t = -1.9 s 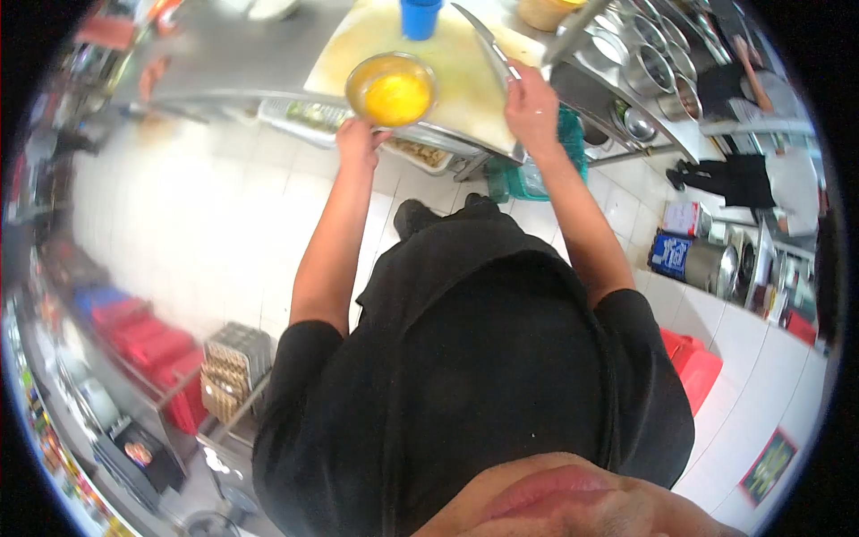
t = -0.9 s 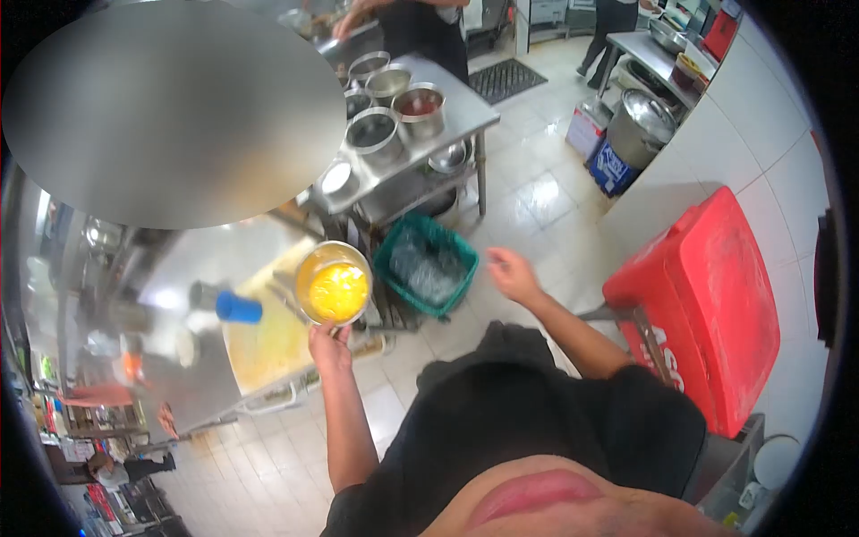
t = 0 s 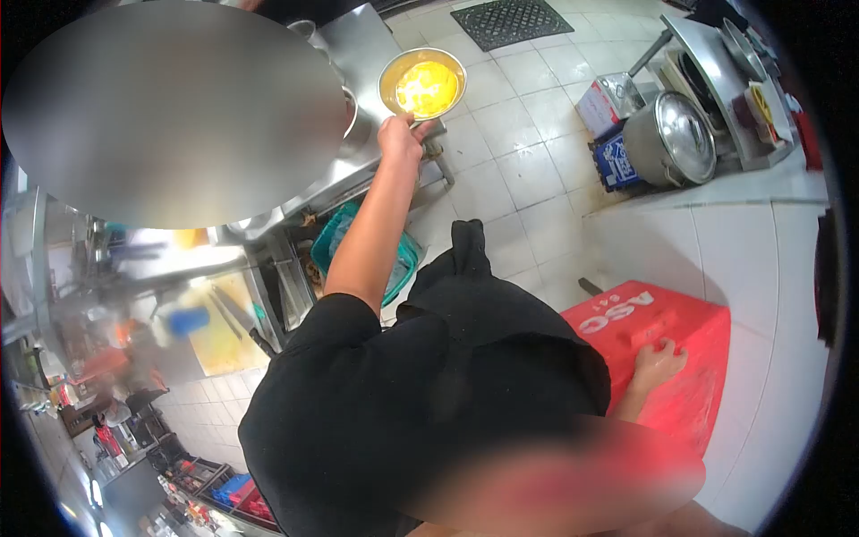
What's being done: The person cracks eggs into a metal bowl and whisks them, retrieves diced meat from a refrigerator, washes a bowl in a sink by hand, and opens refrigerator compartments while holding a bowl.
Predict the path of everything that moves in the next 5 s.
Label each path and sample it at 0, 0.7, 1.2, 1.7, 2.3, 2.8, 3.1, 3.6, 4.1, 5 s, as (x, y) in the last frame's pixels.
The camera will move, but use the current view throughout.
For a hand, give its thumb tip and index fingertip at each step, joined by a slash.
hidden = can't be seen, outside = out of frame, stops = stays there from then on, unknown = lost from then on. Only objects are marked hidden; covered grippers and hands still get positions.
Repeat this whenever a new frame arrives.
metal bowl of beaten eggs: (423, 85) (369, 59) (369, 60) hidden hidden hidden hidden hidden hidden hidden
left hand: (409, 115)/(405, 114) (372, 77)/(366, 79) (455, 88)/(454, 94) outside outside outside outside outside outside unknown
right hand: (656, 349)/(666, 343) (627, 182)/(629, 177) (592, 13)/(591, 12) (625, 3)/(625, 7) outside outside (685, 3)/(685, 4) unknown

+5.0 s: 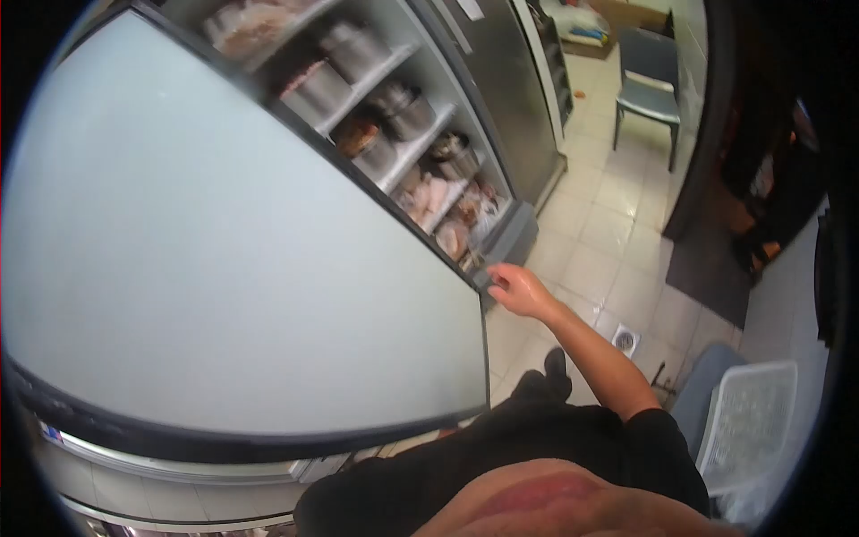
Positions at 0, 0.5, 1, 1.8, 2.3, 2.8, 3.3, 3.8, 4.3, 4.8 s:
metal container of diced meat: (460, 165) (460, 165) (460, 165) (460, 165) (460, 165) (470, 181) (466, 203) (468, 196) (480, 206) (473, 200)
left hand: (466, 427)/(465, 425) (501, 380)/(499, 375) (527, 319)/(527, 320) (483, 268)/(486, 271) (453, 171)/(453, 176) (462, 184)/(461, 185) (463, 212)/(463, 213) (463, 208)/(463, 211) (465, 218)/(465, 220) (464, 215)/(465, 218)
right hand: (496, 294)/(494, 277) (586, 253)/(584, 247) (551, 169)/(546, 166) (455, 137)/(456, 129) (457, 148)/(463, 142) (463, 144)/(467, 135) (452, 148)/(458, 142) (468, 206)/(460, 197) (478, 231)/(477, 239) (465, 208)/(466, 215)

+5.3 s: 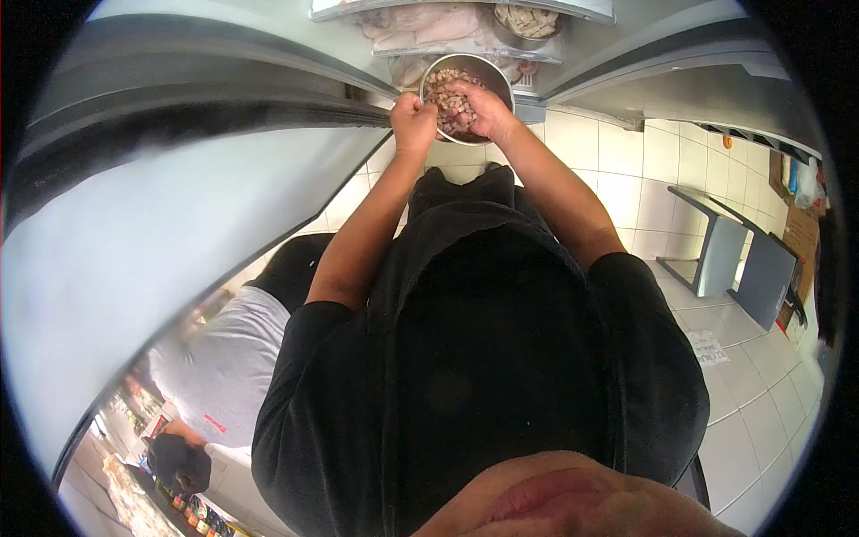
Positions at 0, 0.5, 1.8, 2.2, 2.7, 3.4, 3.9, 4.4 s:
metal container of diced meat: (466, 99) (464, 103) (526, 53) (536, 29) (536, 36) (536, 36) hidden hidden
handful of diced meat: (456, 106) (466, 105) (570, 187) (563, 188) (520, 210) (336, 408) (241, 395) (197, 397)
left hand: (431, 105)/(424, 111) (430, 110)/(422, 117) (480, 54)/(472, 53) (501, 15)/(490, 14) (451, 101)/(455, 103) (349, 387)/(358, 383) (297, 398)/(303, 395) (260, 402)/(263, 400)
right hand: (449, 85)/(441, 91) (459, 84)/(450, 87) (573, 170)/(565, 167) (565, 172)/(555, 168) (519, 192)/(510, 191) (324, 402)/(321, 401) (233, 392)/(235, 394) (193, 396)/(195, 397)

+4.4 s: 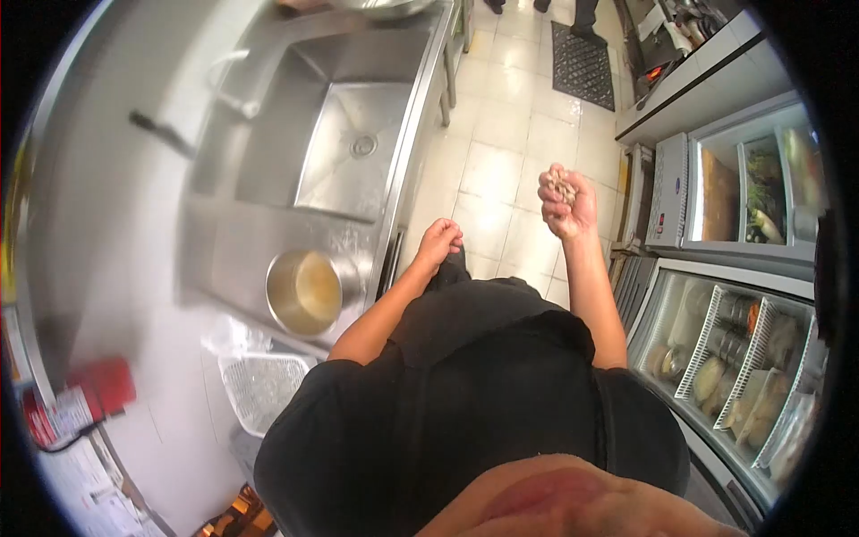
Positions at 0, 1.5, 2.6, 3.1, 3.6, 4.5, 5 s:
handful of diced meat: (561, 188) outside outside outside outside hidden hidden
left hand: (455, 225)/(458, 230) outside outside outside outside outside outside
right hand: (564, 175)/(558, 171) outside outside outside outside outside unknown

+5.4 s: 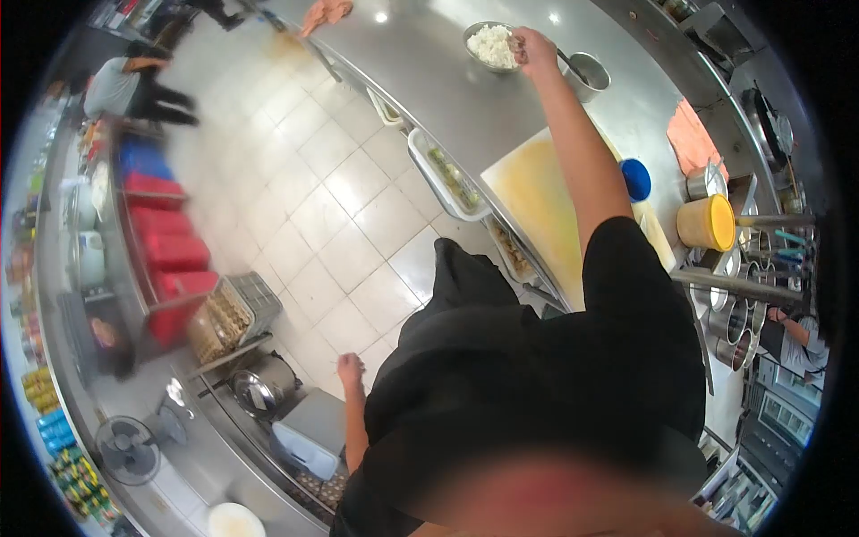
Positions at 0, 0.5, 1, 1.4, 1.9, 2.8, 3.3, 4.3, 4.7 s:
handful of diced meat: (517, 47) (471, 10) (441, 13) stops
metal bowl of white rice: (494, 47) (494, 47) (494, 47) (494, 47) (514, 70) (521, 87) (528, 113) (557, 168) (557, 168)
left hand: (353, 354)/(356, 356) (340, 302)/(341, 306) (304, 220)/(306, 224) (276, 180)/(279, 184) (278, 185)/(280, 189) (286, 187)/(287, 190) (282, 159)/(283, 162) (290, 185)/(292, 187) (311, 213)/(313, 215)
right hand: (517, 30)/(514, 33) (480, 33)/(484, 31) (500, 18)/(502, 18) (539, 59)/(544, 65) (521, 94)/(524, 94) (532, 112)/(530, 114) (528, 137)/(534, 138) (449, 106)/(445, 109) (442, 197)/(445, 196)

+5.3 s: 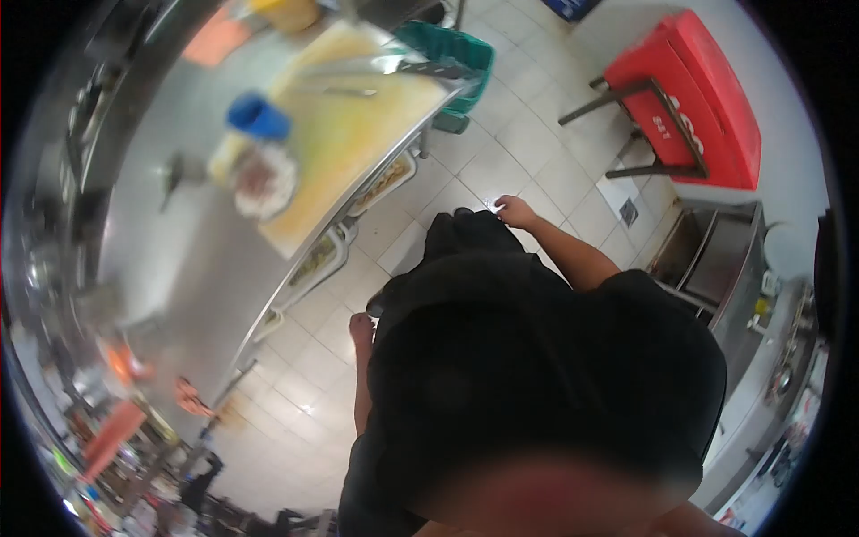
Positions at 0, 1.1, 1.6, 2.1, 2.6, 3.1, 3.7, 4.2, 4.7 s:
empty metal bowl: hidden hidden (758, 273) (735, 274) (753, 299) (750, 281) (741, 279) (742, 280) (735, 275)
left hand: (367, 311)/(369, 312) (591, 108)/(591, 110) (649, 169)/(647, 168) (682, 193)/(678, 193) (714, 206)/(712, 205) (760, 269)/(759, 267) (741, 267)/(739, 267) stops
right hand: (501, 213)/(497, 206) (636, 303)/(632, 304) (747, 300)/(744, 304) (726, 282)/(723, 285) (745, 310)/(746, 314) (746, 291)/(745, 292) (740, 283)/(739, 284) (747, 276)/(746, 275) (734, 269)/(732, 268)

